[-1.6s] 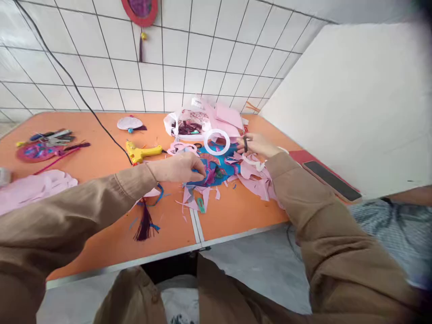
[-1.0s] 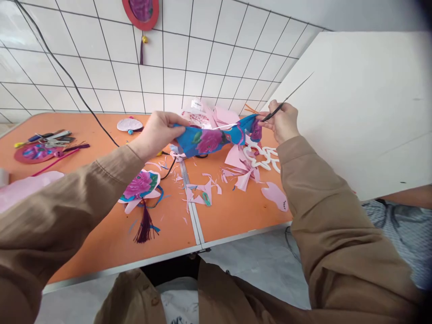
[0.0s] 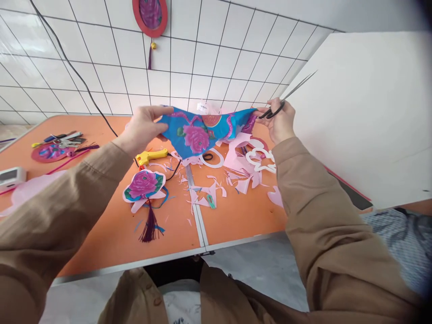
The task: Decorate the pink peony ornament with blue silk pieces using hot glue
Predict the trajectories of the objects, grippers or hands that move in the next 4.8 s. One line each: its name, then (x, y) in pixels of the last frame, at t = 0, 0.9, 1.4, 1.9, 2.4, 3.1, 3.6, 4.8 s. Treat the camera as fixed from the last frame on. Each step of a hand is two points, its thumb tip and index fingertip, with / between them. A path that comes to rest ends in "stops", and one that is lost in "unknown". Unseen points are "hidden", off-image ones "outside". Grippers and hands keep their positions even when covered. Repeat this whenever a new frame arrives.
blue floral silk fabric: (206, 131) (194, 157) (191, 165) (193, 169) stops
black-handled scissors: (283, 101) (247, 114) (205, 136) (201, 131) (204, 135) (193, 145) (195, 146) (198, 141)
left hand: (167, 132)/(174, 115) (171, 164)/(172, 144) (177, 174)/(182, 142) (169, 175)/(193, 146) (176, 182)/(192, 184) (193, 168)/(189, 169) (189, 166)/(186, 167) (181, 142)/(184, 160)
right hand: (271, 97)/(268, 103) (236, 113)/(238, 120) (193, 151)/(199, 140) (196, 147)/(189, 135) (199, 157)/(193, 143) (195, 162)/(189, 153) (197, 163)/(187, 153) (194, 159)/(190, 148)

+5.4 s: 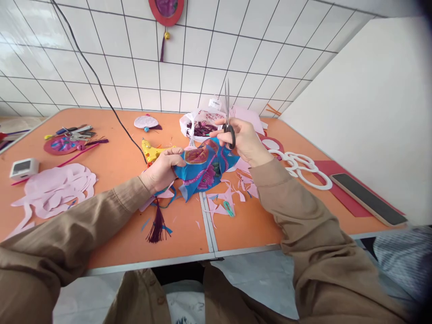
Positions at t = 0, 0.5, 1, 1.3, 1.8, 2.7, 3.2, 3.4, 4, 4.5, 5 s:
blue floral silk fabric: (205, 166) (199, 172) (215, 162) (211, 173) (217, 157) (212, 182) (206, 179) (205, 179) (207, 180) (202, 176) (203, 177)
black-handled scissors: (227, 122) (210, 140) (269, 97) (221, 140) (251, 109) (221, 131) (219, 132) (218, 133) (213, 135) (218, 133) (218, 131)
left hand: (187, 165)/(179, 161) (186, 157)/(181, 152) (206, 193)/(204, 189) (207, 201)/(209, 197) (213, 190)/(213, 187) (195, 136)/(200, 150) (193, 148)/(188, 155) (186, 161)/(187, 155) (194, 164)/(201, 152) (189, 156)/(198, 145) (196, 163)/(193, 161)
right hand: (217, 138)/(215, 126) (208, 158)/(201, 145) (245, 117)/(248, 104) (212, 151)/(212, 138) (233, 124)/(236, 115) (210, 153)/(205, 141) (209, 149)/(209, 139) (209, 151)/(206, 140) (204, 155)/(198, 129) (211, 153)/(206, 139) (210, 152)/(206, 139)

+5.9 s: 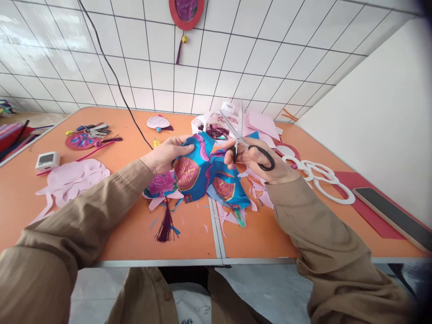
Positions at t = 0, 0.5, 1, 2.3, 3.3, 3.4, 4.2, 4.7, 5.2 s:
blue floral silk fabric: (206, 171) (201, 164) (204, 168) (207, 167) (212, 172) (212, 169) (183, 149) (162, 132) (169, 138)
black-handled scissors: (241, 142) (239, 150) (225, 155) (233, 144) (256, 138) (255, 139) (238, 146) (222, 158) (211, 167)
left hand: (198, 148)/(199, 147) (190, 134)/(194, 134) (196, 137)/(196, 138) (203, 146)/(203, 147) (205, 170)/(204, 163) (203, 159)/(200, 156) (186, 125)/(188, 128) (173, 102)/(173, 105) (183, 107)/(182, 114)
right hand: (250, 148)/(228, 150) (254, 161)/(229, 162) (214, 173)/(211, 148) (224, 162)/(220, 148) (227, 152)/(237, 142) unknown

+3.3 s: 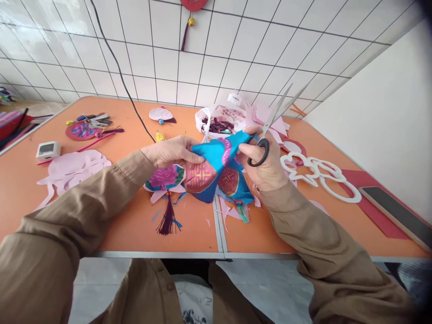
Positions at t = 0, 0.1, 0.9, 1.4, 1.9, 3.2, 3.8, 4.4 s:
blue floral silk fabric: (216, 167) (216, 164) (187, 141) (166, 122) (173, 129) (183, 129) (177, 130) (178, 132)
black-handled scissors: (265, 131) (263, 132) (246, 139) (228, 151) (216, 161) (226, 157) (220, 156) (219, 159)
left hand: (209, 163)/(208, 157) (207, 153)/(204, 149) (191, 115)/(193, 119) (178, 89)/(178, 92) (189, 94)/(188, 103) (189, 108)/(185, 110) (188, 127)/(182, 118) (190, 126)/(186, 121)

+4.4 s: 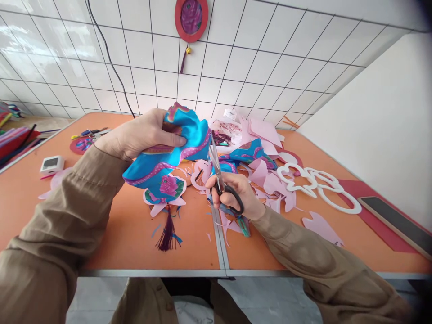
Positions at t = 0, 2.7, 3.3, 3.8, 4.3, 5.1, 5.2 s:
blue floral silk fabric: (179, 148) hidden hidden (181, 148) (192, 155) (192, 159) (192, 159)
right hand: (220, 200)/(209, 190) (218, 198)/(211, 192) (217, 198)/(211, 192) (222, 200)/(210, 196) (221, 197)/(209, 190) (211, 197)/(211, 190) (213, 197)/(211, 190)

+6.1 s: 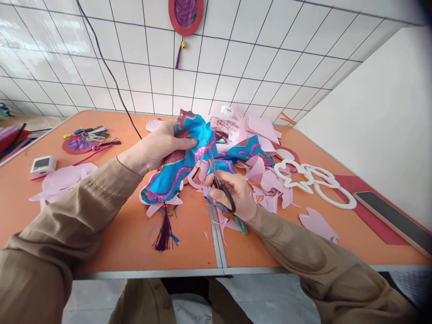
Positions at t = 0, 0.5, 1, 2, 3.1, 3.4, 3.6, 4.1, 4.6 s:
blue floral silk fabric: (186, 157) (188, 158) (188, 158) (197, 167) (200, 175) (201, 173) (196, 168) (184, 116) (231, 119)
black-handled scissors: (215, 174) (218, 171) (218, 171) (218, 172) (220, 171) (220, 170) (219, 170) (226, 170) (218, 213)
left hand: (200, 144)/(194, 139) (200, 142)/(196, 139) (199, 145)/(193, 140) (211, 147)/(207, 149) (210, 156)/(208, 158) (211, 153)/(206, 155) (205, 148)/(201, 148) (195, 94)/(197, 97) (231, 90)/(239, 87)
right hand: (204, 195)/(209, 188) (206, 184)/(212, 186) (207, 184)/(211, 185) (214, 186)/(209, 184) (216, 184)/(211, 184) (215, 182)/(214, 186) (216, 181)/(213, 186) (220, 185)/(211, 176) (217, 251)/(209, 208)

